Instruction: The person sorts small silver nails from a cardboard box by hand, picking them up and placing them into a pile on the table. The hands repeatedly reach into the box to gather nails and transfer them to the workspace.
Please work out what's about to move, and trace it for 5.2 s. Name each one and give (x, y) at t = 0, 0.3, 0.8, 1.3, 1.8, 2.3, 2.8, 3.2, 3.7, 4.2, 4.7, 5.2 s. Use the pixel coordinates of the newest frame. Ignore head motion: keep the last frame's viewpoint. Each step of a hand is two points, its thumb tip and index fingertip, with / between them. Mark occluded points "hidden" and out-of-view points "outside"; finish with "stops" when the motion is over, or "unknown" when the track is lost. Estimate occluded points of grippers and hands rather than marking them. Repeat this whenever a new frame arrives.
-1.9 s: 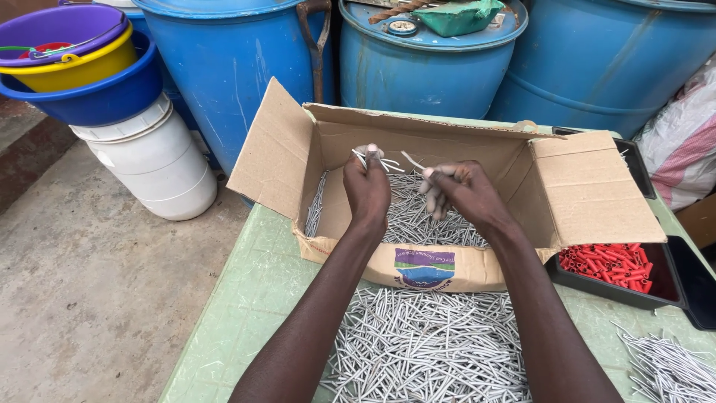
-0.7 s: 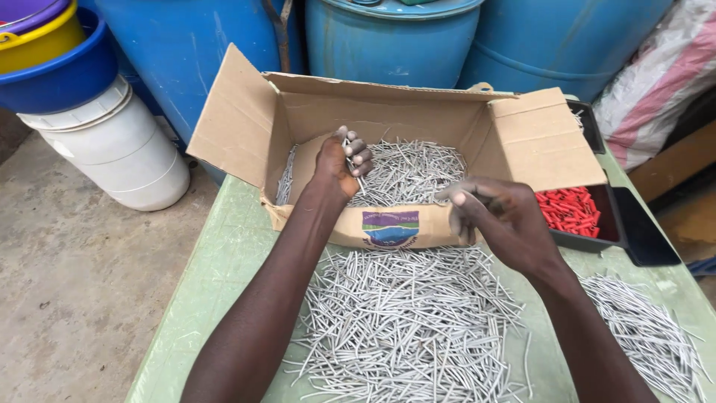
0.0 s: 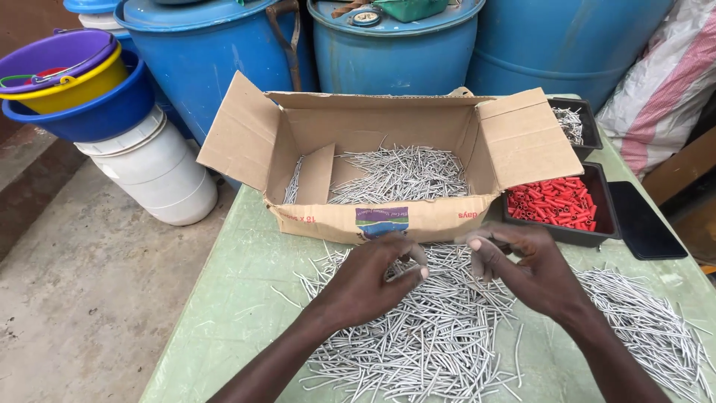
small bunch of silver nails: hidden hidden hidden hidden (401, 150) (405, 123) (409, 130) (386, 152) (404, 135) (416, 136) (421, 128) (429, 143)
left hand: (416, 275)/(425, 263) (418, 284)/(428, 268) (366, 136)/(376, 122) (373, 169)/(380, 154) (384, 175)/(389, 160) (385, 193)/(389, 186) (376, 166)/(375, 167) (382, 163)/(384, 164) (379, 195)/(381, 186) (377, 158)/(382, 154) (391, 159)/(395, 147) (376, 196)/(378, 190)
right hand: (471, 242)/(455, 244) (418, 155)/(408, 142) (392, 161)/(388, 152) (420, 164)/(415, 160) (406, 155)/(398, 155) (405, 134)/(398, 121) (415, 143)/(405, 142) (392, 161)/(396, 166) (403, 141)/(403, 149) (418, 143)/(408, 152) (412, 131)/(402, 136) (430, 119)/(419, 141)

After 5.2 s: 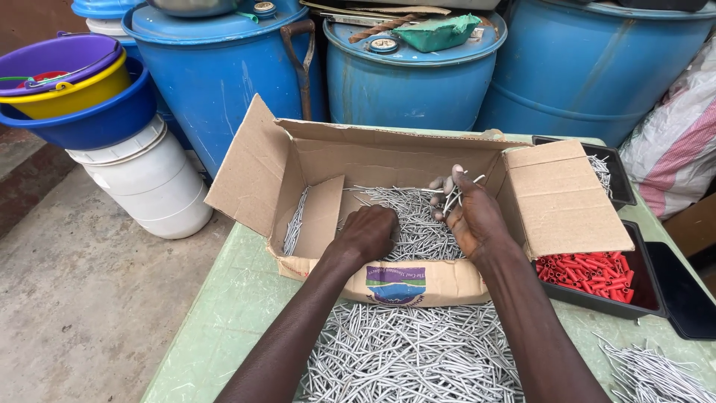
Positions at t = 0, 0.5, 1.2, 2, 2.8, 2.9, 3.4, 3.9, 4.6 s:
small bunch of silver nails: (454, 195) (453, 195) (461, 183) (413, 201) (471, 174) (478, 173) (485, 182) (423, 183) (434, 191)
left hand: (389, 245)/(390, 236) (391, 209)/(398, 209) (413, 202)/(415, 211) (396, 192)/(400, 207) (405, 233)/(406, 224) (409, 218)/(413, 212) (416, 218)/(422, 213) (409, 197)/(414, 191) (409, 206)/(416, 205)
right hand: (457, 168)/(443, 192) (443, 177)/(424, 183) (450, 167)/(435, 185) (404, 187)/(398, 216) (474, 159)/(463, 174) (480, 159)/(469, 174) (498, 158)/(483, 163) (422, 178)/(411, 183) (437, 175)/(424, 183)

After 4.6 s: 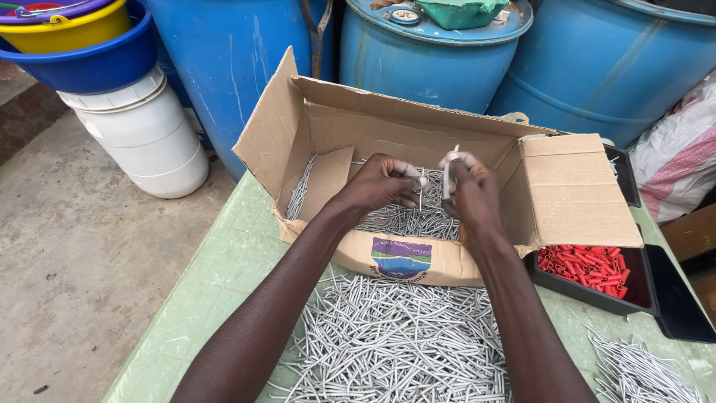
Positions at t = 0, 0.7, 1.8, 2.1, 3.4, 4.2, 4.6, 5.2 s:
small bunch of silver nails: hidden hidden hidden hidden (448, 164) (473, 164) (468, 171) (461, 164)
left hand: (423, 187)/(430, 187) (391, 204)/(412, 204) (411, 181)/(410, 146) (419, 184)/(423, 171) (429, 183)/(437, 194) (412, 201)/(420, 190) (390, 207)/(400, 206) (416, 182)/(425, 179)
right hand: (456, 159)/(441, 166) (454, 269)/(446, 260) (442, 186)/(435, 194) (441, 189)/(437, 189) (456, 160)/(441, 166) (471, 152)/(452, 160) (465, 156)/(445, 164) (454, 170)/(444, 181)

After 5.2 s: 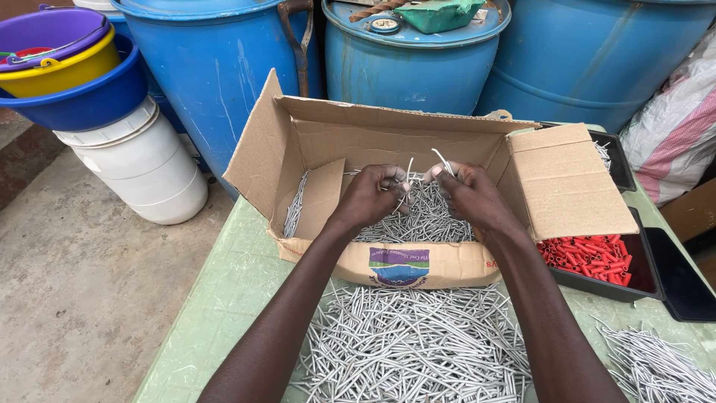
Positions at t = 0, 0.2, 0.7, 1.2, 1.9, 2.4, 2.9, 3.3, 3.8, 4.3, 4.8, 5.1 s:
small bunch of silver nails: (444, 167) (431, 167) (429, 171) (432, 174) (439, 176) (438, 176) (424, 185) (419, 189) hidden hidden hidden hidden
left hand: (402, 188)/(411, 184) (412, 188)/(417, 183) (417, 193)/(422, 185) (423, 208)/(427, 191) (406, 188)/(415, 175) (408, 190)/(413, 177) (410, 185)/(412, 171) (416, 204)/(419, 184) (398, 183)/(402, 179) (398, 186)/(399, 175) (383, 196)/(399, 190) (372, 169)/(380, 160)
right hand: (438, 173)/(429, 185) (437, 169)/(426, 184) (427, 176)/(423, 182) (426, 172)/(425, 174) (437, 162)/(426, 176) (433, 169)/(429, 182) (422, 179)/(417, 190) (410, 188)/(408, 189) (428, 321)/(416, 301) outside/(371, 361) (452, 383)/(428, 329) (443, 222)/(451, 187)

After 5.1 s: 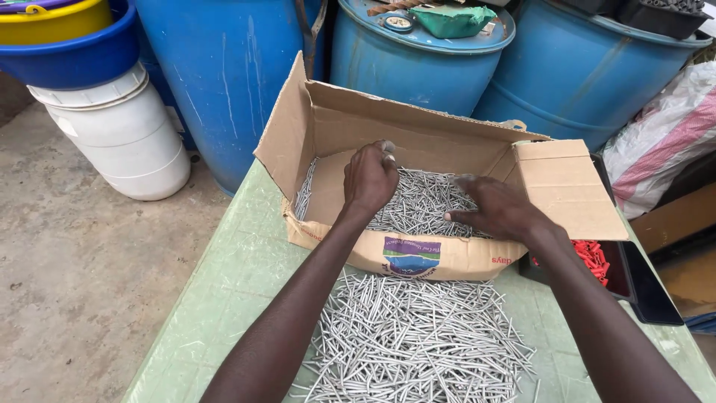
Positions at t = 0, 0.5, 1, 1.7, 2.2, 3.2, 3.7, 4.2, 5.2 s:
small bunch of silver nails: hidden hidden hidden hidden hidden (420, 169) (411, 152) (409, 161) (406, 157)
left hand: (386, 160)/(392, 152) (391, 213)/(391, 212) (391, 188)/(391, 172) (400, 175)/(402, 158) (405, 175)/(410, 155) (430, 176)/(434, 162) (418, 154)/(427, 154) (413, 164)/(420, 165) (398, 159)/(410, 172)
right hand: (450, 216)/(457, 184) (426, 212)/(456, 183) (422, 225)/(426, 208) (421, 210)/(417, 198) (425, 193)/(426, 198) (448, 177)/(450, 198) (439, 205)/(446, 191) (450, 195)/(447, 198) (431, 166)/(433, 166)

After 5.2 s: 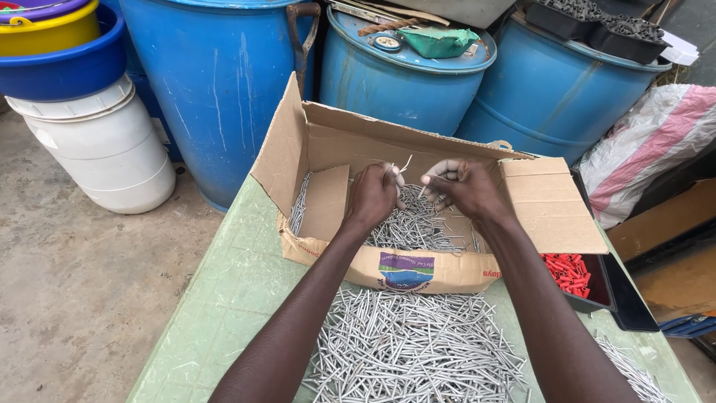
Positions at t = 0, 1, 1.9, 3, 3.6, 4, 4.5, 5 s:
small bunch of silver nails: (399, 172) (392, 169) (392, 166) (403, 174) (397, 170) (385, 165) (386, 169) (375, 165)
left hand: (392, 175)/(404, 187) (386, 173)/(400, 176) (384, 174)/(397, 181) (399, 175)/(408, 176) (390, 171)/(403, 173) (384, 165)/(392, 169) stops
right hand: (424, 181)/(425, 181) (404, 206)/(401, 192) (427, 189)/(421, 183) (407, 173)/(407, 168) (405, 206)/(399, 206) (386, 207)/(385, 204) (402, 151)/(403, 154) (406, 183)/(401, 178)

